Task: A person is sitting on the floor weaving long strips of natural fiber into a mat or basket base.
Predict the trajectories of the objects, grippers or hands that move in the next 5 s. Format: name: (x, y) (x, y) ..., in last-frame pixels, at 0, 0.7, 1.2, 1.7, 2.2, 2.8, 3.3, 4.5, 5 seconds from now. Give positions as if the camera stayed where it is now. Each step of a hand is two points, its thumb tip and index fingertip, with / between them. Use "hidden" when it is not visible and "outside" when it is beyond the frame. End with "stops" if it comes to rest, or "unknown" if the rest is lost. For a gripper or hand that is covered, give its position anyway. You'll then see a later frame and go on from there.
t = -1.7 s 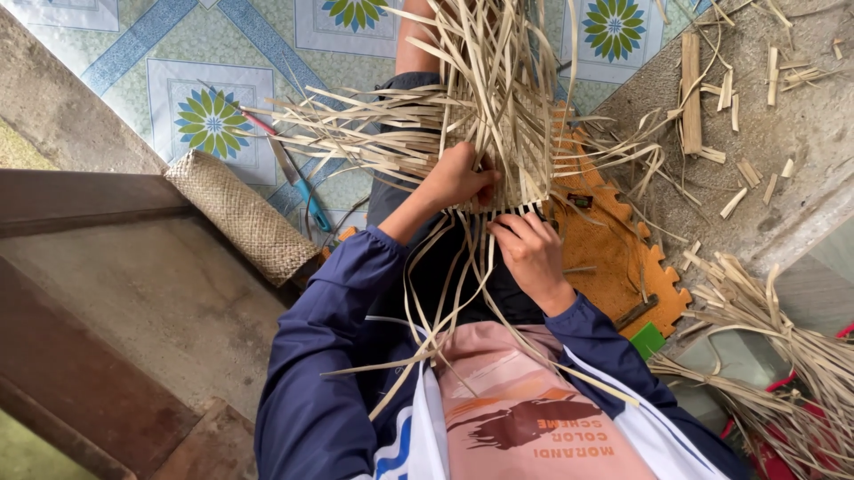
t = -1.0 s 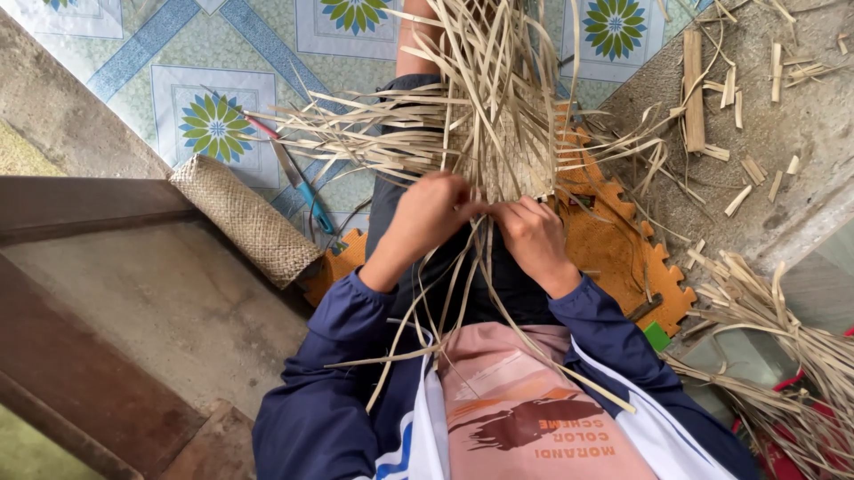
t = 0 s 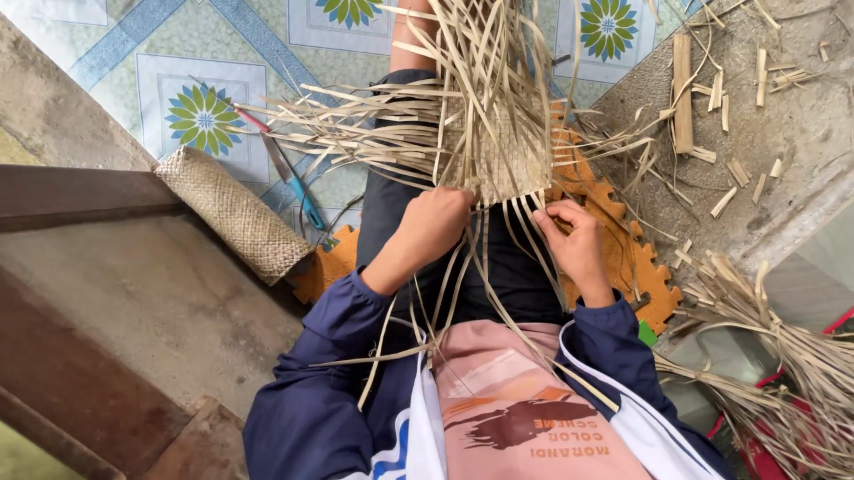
partly woven fiber mat with loose strips: (494, 147) (495, 147) (494, 146) (495, 146) (491, 146) (498, 149) (497, 147) (491, 140) (494, 128)
left hand: (456, 213)/(458, 213) (450, 199)/(449, 196) (451, 203)/(450, 203) (456, 213)/(455, 211) (454, 206)/(454, 203) (454, 204)/(451, 200) (452, 203)/(449, 195) (456, 201)/(454, 202) (448, 187)/(448, 186)
right hand: (534, 214)/(540, 219) (516, 230)/(523, 229) (519, 218)/(517, 224) (514, 201)/(517, 207) (502, 204)/(532, 229) (505, 227)/(476, 218) (539, 196)/(540, 188) (505, 171)/(511, 150) (486, 191)/(489, 190)

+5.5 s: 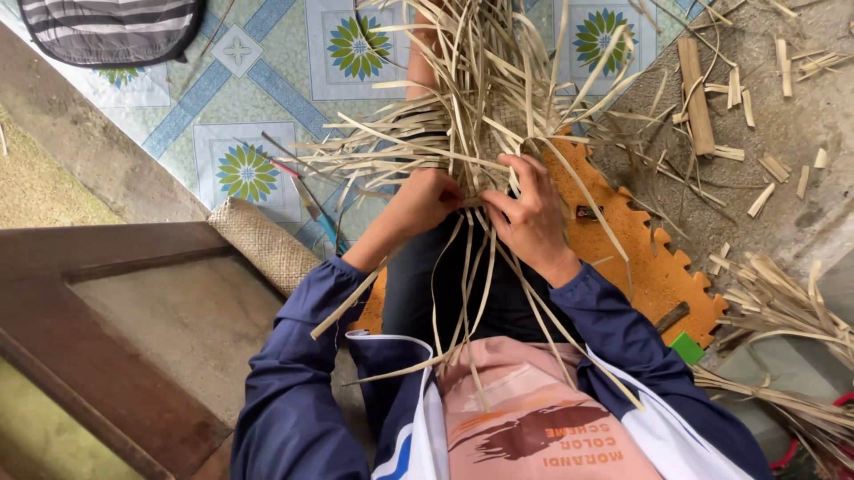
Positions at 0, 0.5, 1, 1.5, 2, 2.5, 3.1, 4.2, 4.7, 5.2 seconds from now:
partly woven fiber mat with loose strips: (494, 144) (497, 139) (497, 141) (490, 133) (477, 113) (484, 141) stops
left hand: (458, 205)/(460, 202) (455, 202)/(457, 201) (448, 198)/(449, 205) (446, 205)/(446, 208) (444, 200)/(444, 193) (444, 201)/(443, 200) (441, 202)/(437, 205) (441, 204)/(429, 207) (446, 207)/(437, 209) (446, 204)/(439, 205)
right hand: (485, 198)/(485, 196) (481, 205)/(477, 202) (467, 201)/(478, 204) (462, 193)/(476, 201) (450, 189)/(460, 183) (454, 186)/(463, 187) (437, 213)/(450, 218) (570, 357)/(581, 374) (439, 240)/(439, 229) (440, 222)/(444, 211)

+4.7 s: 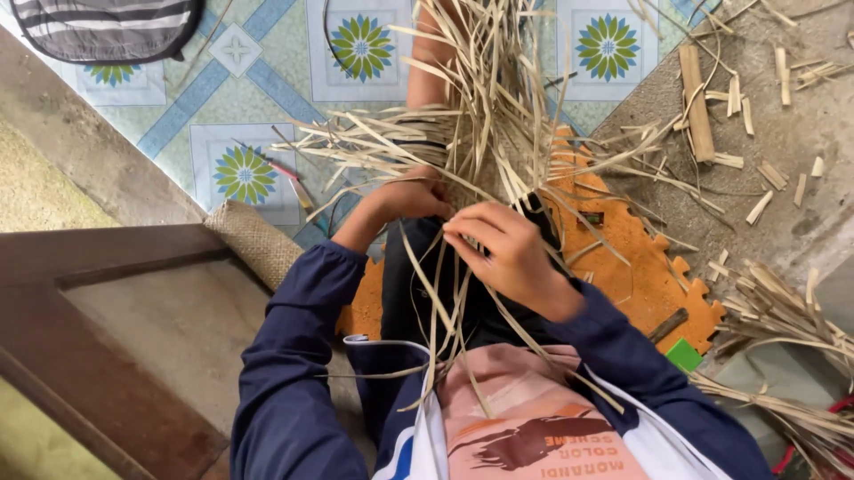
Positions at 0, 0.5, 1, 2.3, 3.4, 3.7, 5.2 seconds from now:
left hand: (453, 210)/(443, 212) (452, 207)/(445, 208) (431, 208)/(437, 213) (439, 215)/(435, 211) (446, 204)/(452, 204) (448, 206)/(452, 206) (450, 214)/(452, 211)
right hand: (447, 244)/(447, 232) (447, 225)/(451, 214) (452, 216)/(451, 210) (456, 218)/(449, 208) (456, 204)/(454, 204) (456, 207)/(458, 207) (468, 212)/(460, 209)

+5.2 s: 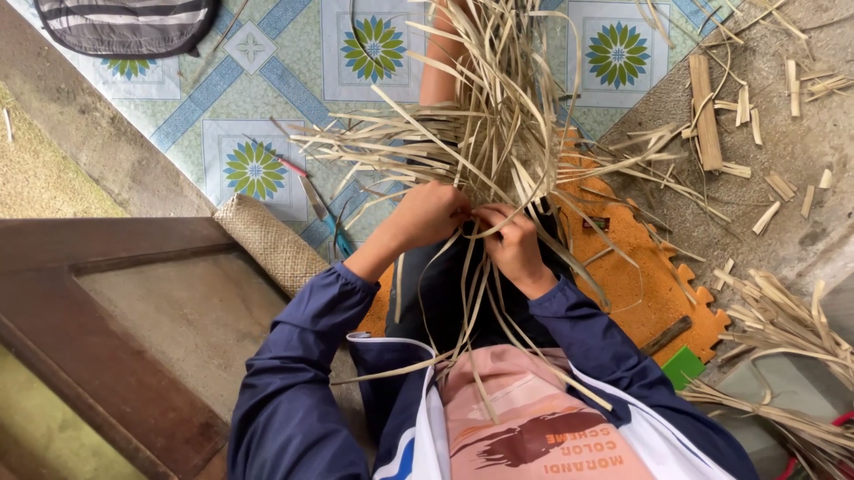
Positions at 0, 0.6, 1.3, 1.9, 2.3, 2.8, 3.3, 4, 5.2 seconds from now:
left hand: (460, 218)/(462, 214) (464, 215)/(460, 216) (471, 220)/(461, 221) (451, 211)/(441, 207) (449, 217)/(444, 215) (464, 211)/(461, 214) (459, 212)/(462, 215) (460, 211)/(462, 217) (453, 207)/(455, 204)
right hand: (478, 216)/(470, 213) (475, 216)/(486, 183) (470, 236)/(478, 232) (468, 214)/(467, 189) (465, 213)/(460, 187) (498, 173)/(498, 177) (482, 213)/(481, 206) (466, 240)/(474, 244) (470, 223)/(473, 211)

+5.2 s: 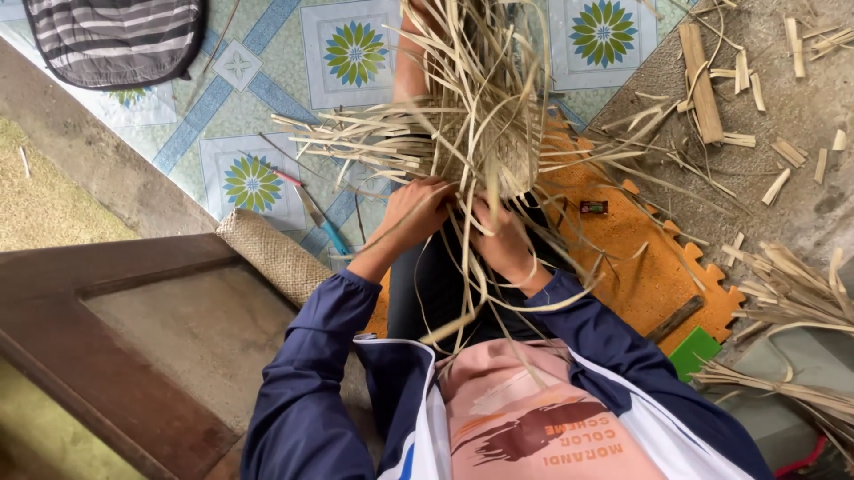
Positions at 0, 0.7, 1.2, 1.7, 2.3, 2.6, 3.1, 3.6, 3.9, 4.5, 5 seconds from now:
left hand: (445, 204)/(447, 200) (444, 203)/(448, 202) (448, 201)/(450, 201) (452, 201)/(450, 202) (451, 226)/(444, 214) (461, 211)/(454, 213) (463, 212)/(464, 214) (457, 213)/(466, 217) (456, 213)/(468, 218) (451, 215)/(464, 215) (461, 218)/(470, 215)
right hand: (462, 218)/(464, 206) (462, 218)/(467, 221) (463, 218)/(463, 219) (468, 220)/(465, 215) (444, 227)/(451, 220) (471, 247)/(434, 229) (478, 227)/(474, 219) (482, 205)/(478, 208) (486, 203)/(494, 196) (479, 219)/(489, 227) (474, 221)/(494, 239)

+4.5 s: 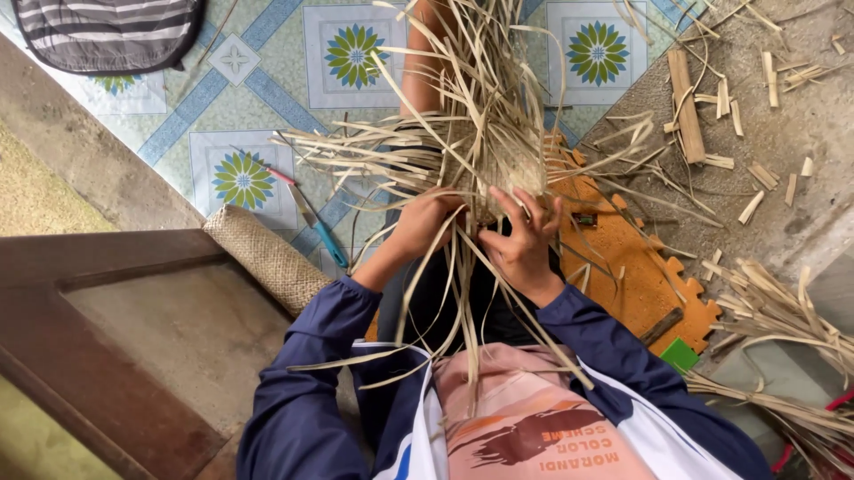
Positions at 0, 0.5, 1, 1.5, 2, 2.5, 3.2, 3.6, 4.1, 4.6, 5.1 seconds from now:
left hand: (448, 221)/(462, 221) (458, 224)/(467, 221) (454, 220)/(469, 222) (464, 221)/(465, 219) (465, 225)/(467, 222) (446, 230)/(470, 221) (460, 226)/(481, 220) (476, 226)/(480, 215) (475, 228)/(476, 225) (463, 231)/(471, 223) (492, 227)/(495, 214)
right hand: (476, 226)/(486, 234) (472, 227)/(490, 246) (478, 227)/(481, 242) (481, 230)/(484, 241) (481, 226)/(485, 228) (482, 225)/(476, 230) (493, 214)/(496, 207) (484, 222)/(485, 218) (484, 235)/(487, 245) (493, 232)/(489, 231) (499, 212)/(506, 203)

